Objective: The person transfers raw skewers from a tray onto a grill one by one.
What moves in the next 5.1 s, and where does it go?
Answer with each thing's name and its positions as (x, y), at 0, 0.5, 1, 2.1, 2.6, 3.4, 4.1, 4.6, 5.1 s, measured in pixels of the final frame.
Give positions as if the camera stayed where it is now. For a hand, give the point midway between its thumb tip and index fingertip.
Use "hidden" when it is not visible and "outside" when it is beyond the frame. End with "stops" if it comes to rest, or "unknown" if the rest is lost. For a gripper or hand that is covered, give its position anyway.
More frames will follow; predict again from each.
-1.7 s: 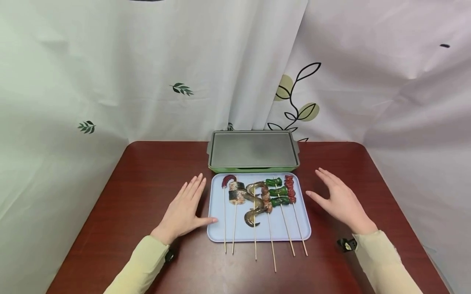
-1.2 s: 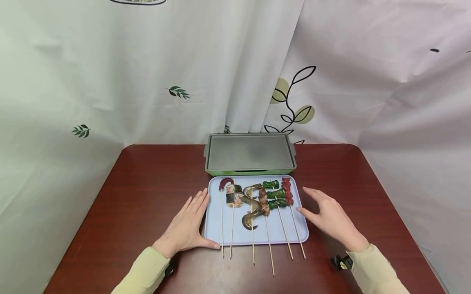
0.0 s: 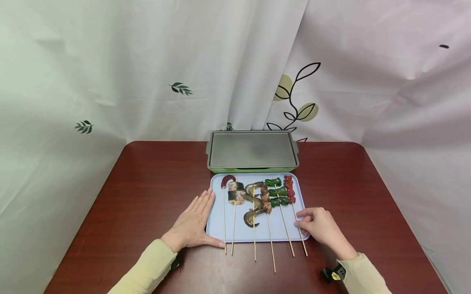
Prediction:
red meat skewer: (290, 190) (291, 191) (296, 189) (289, 147) (285, 143) stops
right hand: (295, 224) (297, 224) (302, 224) (296, 178) (290, 167) (294, 169) (299, 193) (297, 212) (286, 224)

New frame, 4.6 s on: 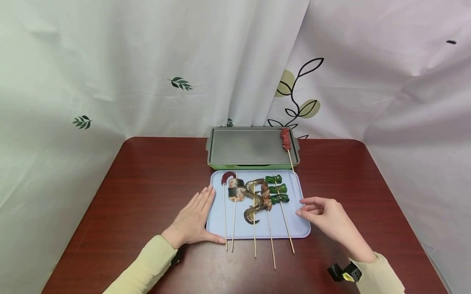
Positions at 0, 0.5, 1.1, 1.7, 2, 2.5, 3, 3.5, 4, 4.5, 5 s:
green pepper skewer: (277, 189) (277, 189) (277, 189) (278, 189) (279, 189) (279, 188) (275, 186) (275, 177) (279, 160) (282, 145) (278, 138)
right hand: (297, 210) (286, 222) (284, 226) (286, 224) (286, 224) (288, 225) (288, 226) (288, 219) (292, 202) (292, 183) (283, 169)

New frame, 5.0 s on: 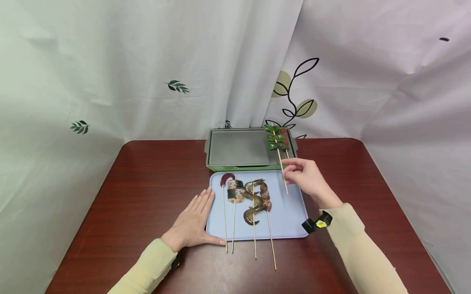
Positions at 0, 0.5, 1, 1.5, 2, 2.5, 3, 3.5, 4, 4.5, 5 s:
right hand: (281, 169) (277, 163) (276, 164) (276, 166) (274, 166) (274, 166) (276, 170) (276, 183) (276, 195) (273, 212) (269, 221)

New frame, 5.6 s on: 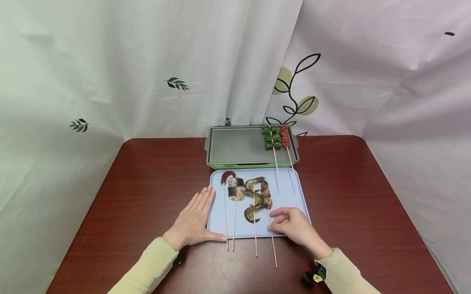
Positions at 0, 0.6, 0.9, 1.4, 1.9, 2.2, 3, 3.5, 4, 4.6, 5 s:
brown meat skewer: (266, 195) (267, 195) (268, 194) (268, 194) (269, 195) (269, 195) (272, 189) (270, 185) (267, 174) (263, 153) (262, 138)
right hand: (267, 224) (270, 224) (271, 224) (273, 225) (276, 228) (276, 228) (279, 223) (278, 221) (276, 212) (270, 189) (266, 168)

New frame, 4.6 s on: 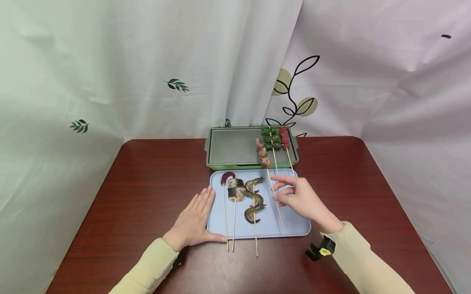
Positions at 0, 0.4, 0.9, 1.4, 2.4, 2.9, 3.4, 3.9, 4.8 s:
brown meat skewer: (263, 154) (261, 139) stops
right hand: (270, 189) (266, 169) (260, 160) (260, 161) (265, 166) (267, 186) (265, 204) (257, 222) (251, 232)

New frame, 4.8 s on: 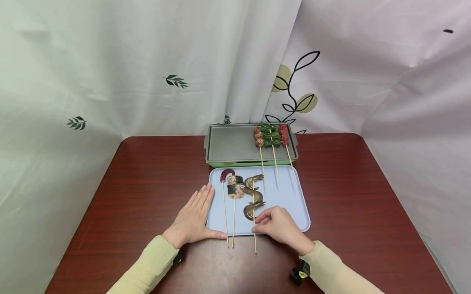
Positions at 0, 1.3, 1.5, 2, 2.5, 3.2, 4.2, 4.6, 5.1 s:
shrimp skewer: (253, 195) (255, 192) (255, 192) (250, 189) (244, 184) (254, 128) (244, 139) stops
right hand: (251, 230) (259, 226) (260, 225) (257, 228) (252, 224) (257, 165) (244, 161) stops

